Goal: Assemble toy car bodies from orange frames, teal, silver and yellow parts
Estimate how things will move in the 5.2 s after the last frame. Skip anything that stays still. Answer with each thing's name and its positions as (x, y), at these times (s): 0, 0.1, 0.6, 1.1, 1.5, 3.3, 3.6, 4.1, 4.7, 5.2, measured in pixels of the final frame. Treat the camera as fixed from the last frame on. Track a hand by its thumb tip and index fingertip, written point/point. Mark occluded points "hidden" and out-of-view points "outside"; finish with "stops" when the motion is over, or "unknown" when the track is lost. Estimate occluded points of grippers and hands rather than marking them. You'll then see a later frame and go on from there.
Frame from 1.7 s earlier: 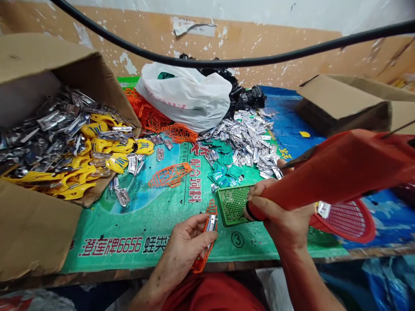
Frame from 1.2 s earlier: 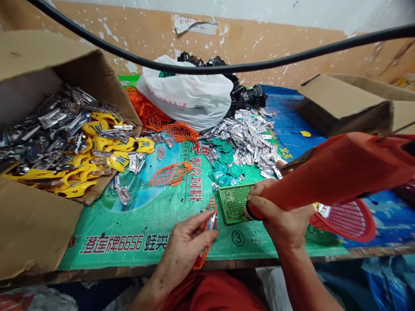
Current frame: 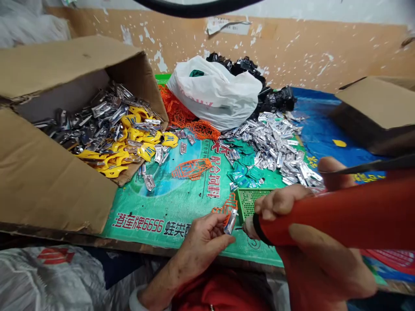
red electric screwdriver: (344, 214) (342, 213) (330, 207) (335, 208) hidden (396, 76) stops
orange toy car frame: (224, 217) (225, 216) (226, 215) (225, 216) (226, 214) (274, 240) (237, 254) (194, 208) (183, 192) (193, 197)
silver side panel: (190, 137) (190, 137) (190, 137) (190, 137) (190, 137) hidden hidden hidden hidden (206, 196)
left hand: (236, 239)/(237, 231) (238, 238)/(238, 232) (238, 237)/(240, 227) (239, 236)/(240, 231) (238, 235)/(241, 235) (267, 266)/(268, 243) (225, 247)/(218, 203) (179, 200)/(176, 203) (163, 181)/(168, 187) (182, 187)/(188, 193)
right hand: (299, 226)/(328, 164) (288, 223)/(317, 164) (274, 215)/(303, 161) (258, 216)/(291, 169) (251, 221)/(258, 223) (287, 242)/(269, 220) (244, 256)/(233, 227) (190, 146)/(194, 146) (185, 139)/(188, 137) (209, 199)/(209, 199)

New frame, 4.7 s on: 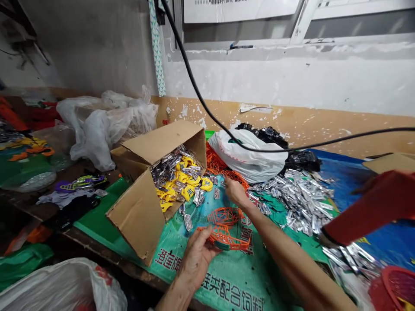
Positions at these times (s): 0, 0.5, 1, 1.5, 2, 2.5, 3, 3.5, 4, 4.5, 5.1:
orange toy car frame: (227, 239) (235, 247) (246, 257) (248, 261) (246, 244) (246, 243) (242, 239) (243, 240) (244, 241) (243, 249) (218, 223)
silver side panel: hidden (253, 250) (265, 265) (260, 256) (278, 244) (273, 256) (271, 254) (260, 257) (261, 256) (258, 260) (215, 251)
left hand: (212, 225)/(213, 231) (225, 234)/(228, 241) (243, 246)/(237, 230) (246, 267)/(253, 265) (241, 253)/(241, 250) (243, 252)/(237, 251) (238, 247)/(232, 245) (241, 250)/(234, 246) (239, 257)/(234, 244) (235, 249)/(231, 243) (210, 229)/(201, 223)
right hand: (221, 186)/(223, 184) (253, 254)/(250, 253) (263, 266)/(264, 262) (261, 258)/(253, 255) (280, 250)/(276, 245) (274, 260)/(267, 243) (269, 259)/(262, 244) (257, 261)/(252, 238) (256, 263)/(254, 241) (252, 265)/(249, 243) (216, 261)/(213, 252)

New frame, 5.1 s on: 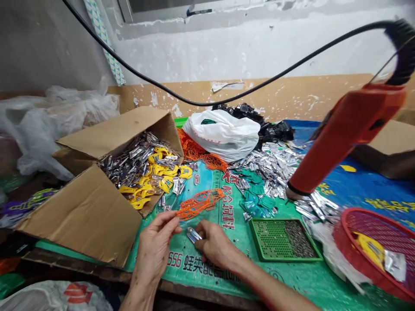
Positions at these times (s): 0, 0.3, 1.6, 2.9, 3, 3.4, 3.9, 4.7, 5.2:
orange toy car frame: (193, 208) (194, 207) (220, 213) (229, 223) (230, 223) (230, 222) (229, 223) (234, 225) (242, 237)
silver side panel: hidden hidden (241, 202) (231, 231) (231, 230) (233, 230) (237, 238) (236, 245) (248, 258)
left hand: (182, 216)/(177, 212) (184, 220)/(178, 214) (212, 221)/(210, 220) (227, 230)/(227, 227) (228, 230)/(227, 227) (224, 229)/(223, 226) (225, 232)/(225, 228) (231, 250)/(231, 236) (235, 262)/(245, 256)
right hand: (199, 244)/(195, 237) (196, 239)/(195, 235) (240, 199)/(245, 198) (233, 234)/(232, 219) (233, 234)/(232, 220) (235, 235)/(234, 219) (238, 234)/(239, 226) (246, 247)/(252, 257) (263, 257)/(258, 258)

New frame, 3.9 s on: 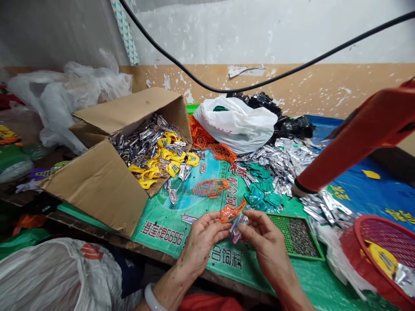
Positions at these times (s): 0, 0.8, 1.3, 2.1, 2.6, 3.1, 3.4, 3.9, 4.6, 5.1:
orange toy car frame: (231, 213) (236, 215) (244, 227) (247, 232) (248, 232) (250, 236) (250, 237) (246, 237) (248, 234) (247, 233)
silver side panel: (237, 227) (236, 234) (248, 248) (254, 253) (251, 253) (252, 256) (250, 257) (249, 257) (242, 252) (246, 253)
left hand: (227, 220)/(227, 216) (230, 238)/(232, 225) (233, 249)/(245, 245) (235, 250)/(247, 250) (236, 249)/(247, 250) (232, 252)/(245, 255) (230, 253)/(244, 255) (231, 252)/(244, 257) (233, 250)/(240, 253) (235, 251)/(242, 256)
right hand: (239, 224)/(241, 217) (247, 237)/(251, 247) (263, 248)/(258, 249) (269, 258)/(263, 255) (267, 258)/(260, 255) (270, 272)/(261, 262) (269, 268)/(262, 260) (263, 262)/(257, 250) (262, 264)/(255, 253) (263, 261)/(254, 252)

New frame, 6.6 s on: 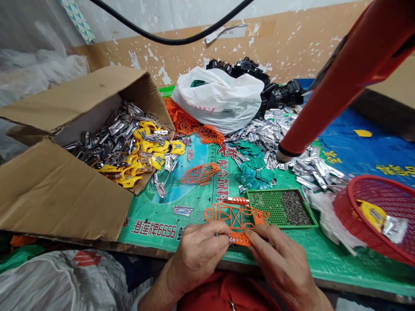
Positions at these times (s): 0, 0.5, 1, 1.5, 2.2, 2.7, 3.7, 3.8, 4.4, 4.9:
orange toy car frame: (235, 219) (233, 219) (234, 223) (232, 227) (236, 228) (240, 228) (240, 232) (240, 232) (243, 231) (244, 231)
silver side panel: (235, 240) (232, 239) (233, 243) (236, 250) (238, 251) (238, 252) (239, 256) stops
left hand: (228, 240)/(234, 246) (226, 239)/(233, 233) (228, 241)/(237, 241) (230, 249)/(235, 250) (232, 249)/(238, 251) (236, 254)/(243, 253) (236, 256)/(244, 259) (236, 256)/(245, 259) (236, 255)/(247, 256) (235, 255)/(247, 256)
right hand: (253, 242)/(243, 234) (249, 245)/(242, 238) (252, 249)/(244, 242) (252, 254)/(244, 246) (251, 251)/(246, 241) (253, 252)/(244, 245) (249, 257)/(241, 251) (249, 257)/(240, 252) (254, 256)/(244, 247) (253, 259)/(244, 250)

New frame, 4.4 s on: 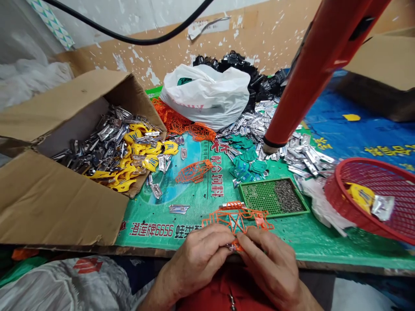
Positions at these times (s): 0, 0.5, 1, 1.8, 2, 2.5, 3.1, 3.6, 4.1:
orange toy car frame: (235, 223) (237, 223) (236, 223) (234, 227) (233, 228) (233, 224) (229, 214) (224, 209) (220, 206)
silver side panel: (233, 247) (231, 248) (231, 245) (228, 248) (229, 254) (229, 249) (233, 236) (233, 229) (227, 221)
left hand: (230, 247)/(240, 247) (229, 247)/(241, 247) (230, 249)/(239, 247) (231, 254)/(235, 252) (232, 258)/(235, 257) (223, 251)/(237, 250) (225, 239)/(236, 236) (219, 234)/(229, 230) (217, 229)/(223, 225)
right hand: (247, 246)/(237, 239) (247, 249)/(237, 241) (247, 249)/(239, 244) (240, 248)/(238, 250) (241, 251)/(234, 246) (243, 249)/(234, 243) (243, 233)/(245, 223) (239, 231)/(246, 217) (231, 225)/(238, 218)

